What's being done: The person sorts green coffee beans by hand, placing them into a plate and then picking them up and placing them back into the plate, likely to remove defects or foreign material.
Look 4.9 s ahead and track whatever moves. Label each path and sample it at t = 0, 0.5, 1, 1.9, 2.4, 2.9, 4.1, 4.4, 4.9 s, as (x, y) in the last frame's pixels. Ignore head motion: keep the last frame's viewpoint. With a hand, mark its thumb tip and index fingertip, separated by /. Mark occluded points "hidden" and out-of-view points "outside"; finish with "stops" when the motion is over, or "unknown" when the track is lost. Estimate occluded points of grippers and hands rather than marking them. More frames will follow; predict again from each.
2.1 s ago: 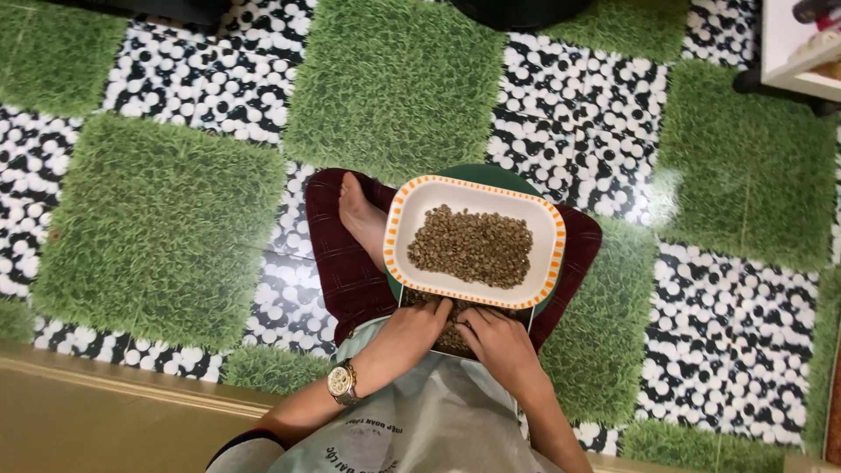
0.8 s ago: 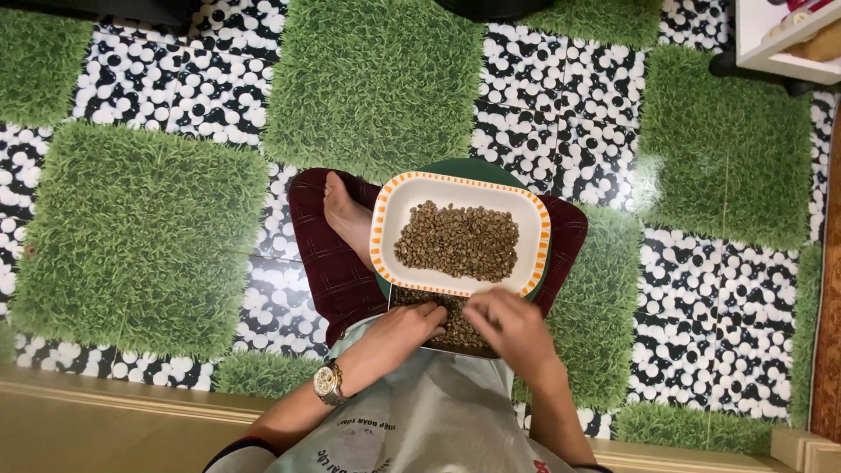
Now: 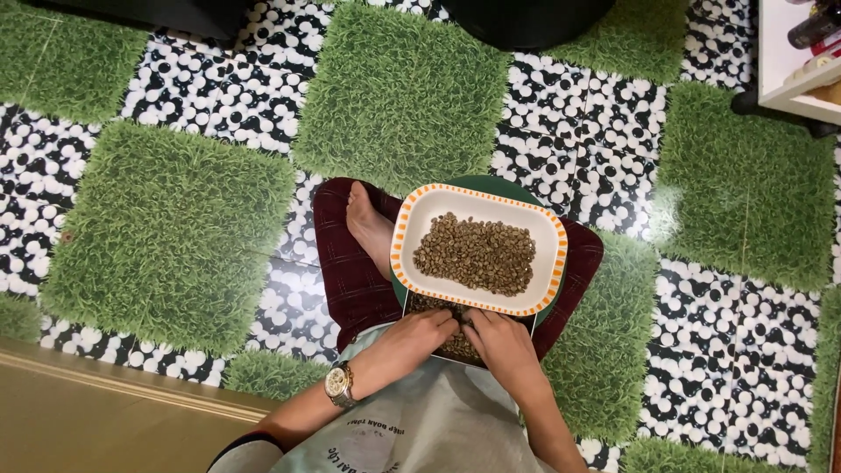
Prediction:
left hand: (441, 340)/(445, 335) (436, 344)/(454, 337) (453, 287)/(472, 280) (439, 330)/(442, 316) (440, 328)/(447, 313) (443, 330)/(442, 324) (464, 315)/(458, 310) (465, 262)/(463, 254) (456, 318)/(460, 310)
right hand: (466, 331)/(470, 320) (474, 343)/(473, 334) (499, 288)/(503, 278) (457, 330)/(464, 304) (460, 327)/(465, 321) (460, 329)/(466, 325) (483, 320)/(483, 315) (497, 276)/(499, 269) (479, 327)/(476, 313)

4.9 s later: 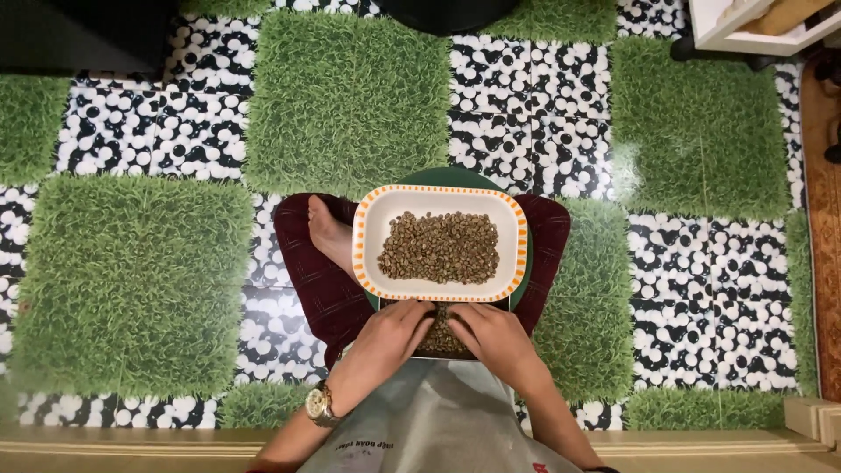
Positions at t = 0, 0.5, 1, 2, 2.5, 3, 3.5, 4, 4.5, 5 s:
left hand: (428, 318)/(432, 309) (421, 329)/(419, 292) (419, 331)/(429, 302) (425, 332)/(425, 326) (427, 336)/(425, 332) (431, 346)/(428, 341) (409, 263)/(418, 243) (432, 332)/(430, 325) (411, 325)/(422, 309) (427, 339)/(419, 336)
right hand: (454, 323)/(450, 309) (444, 321)/(452, 291) (439, 320)/(445, 310) (441, 327)/(445, 321) (445, 332)/(451, 329) (466, 283)/(475, 281) (444, 337)/(451, 307) (440, 326)/(436, 313) (449, 325)/(448, 317) (462, 267)/(462, 262)

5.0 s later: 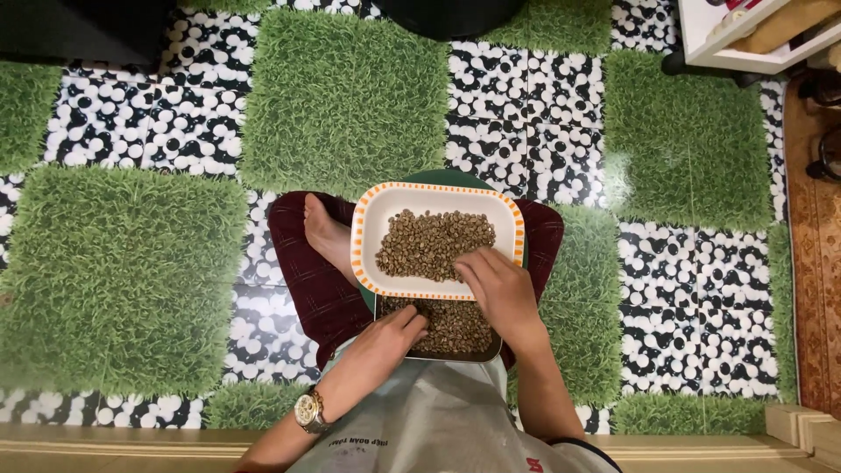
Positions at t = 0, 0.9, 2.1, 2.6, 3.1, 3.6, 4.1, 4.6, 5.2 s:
green coffee beans: (444, 327) (425, 330) (425, 331) (425, 330) (426, 330) (425, 330) (435, 335) (435, 338) (433, 329)
left hand: (423, 338)/(415, 335) (419, 308)/(411, 304) (408, 339)/(411, 326) (409, 338)/(413, 324) (410, 338)/(414, 324) (410, 338)/(414, 327) (425, 340)/(423, 332) (426, 266)/(423, 243) (397, 347)/(409, 306)
right hand: (460, 267)/(460, 261) (427, 338)/(432, 320) (429, 337)/(432, 328) (433, 337)/(436, 328) (435, 338)/(437, 328) (433, 337)/(435, 328) (445, 334)/(441, 326) (462, 268)/(465, 261) (447, 350)/(445, 324)

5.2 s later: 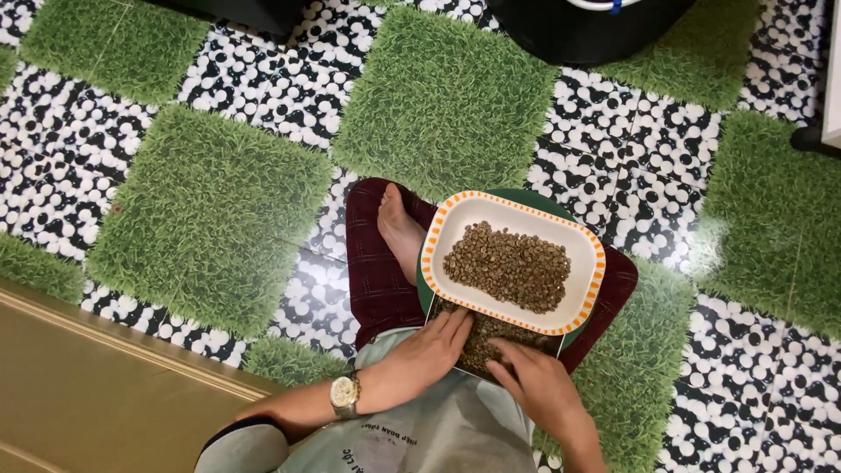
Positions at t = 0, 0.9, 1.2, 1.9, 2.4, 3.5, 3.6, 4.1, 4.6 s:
green coffee beans: (484, 342) (479, 342) (480, 343) (487, 346) (493, 351) (508, 354) (500, 352) (480, 344) (480, 347)
left hand: (446, 349)/(467, 313) (464, 344)/(469, 336) (463, 349)/(470, 340) (464, 357)/(479, 344) (478, 352)/(502, 333) (488, 354)/(483, 349) (473, 352)/(472, 343) (459, 342)/(470, 326) (464, 346)/(472, 335)
right hand: (492, 367)/(495, 341) (483, 347)/(491, 340) (483, 350)/(490, 344) (493, 355)/(492, 345) (502, 344)/(500, 336) (531, 294)/(538, 279) (526, 310)/(532, 298) (483, 350)/(492, 328) (486, 348)/(492, 343)

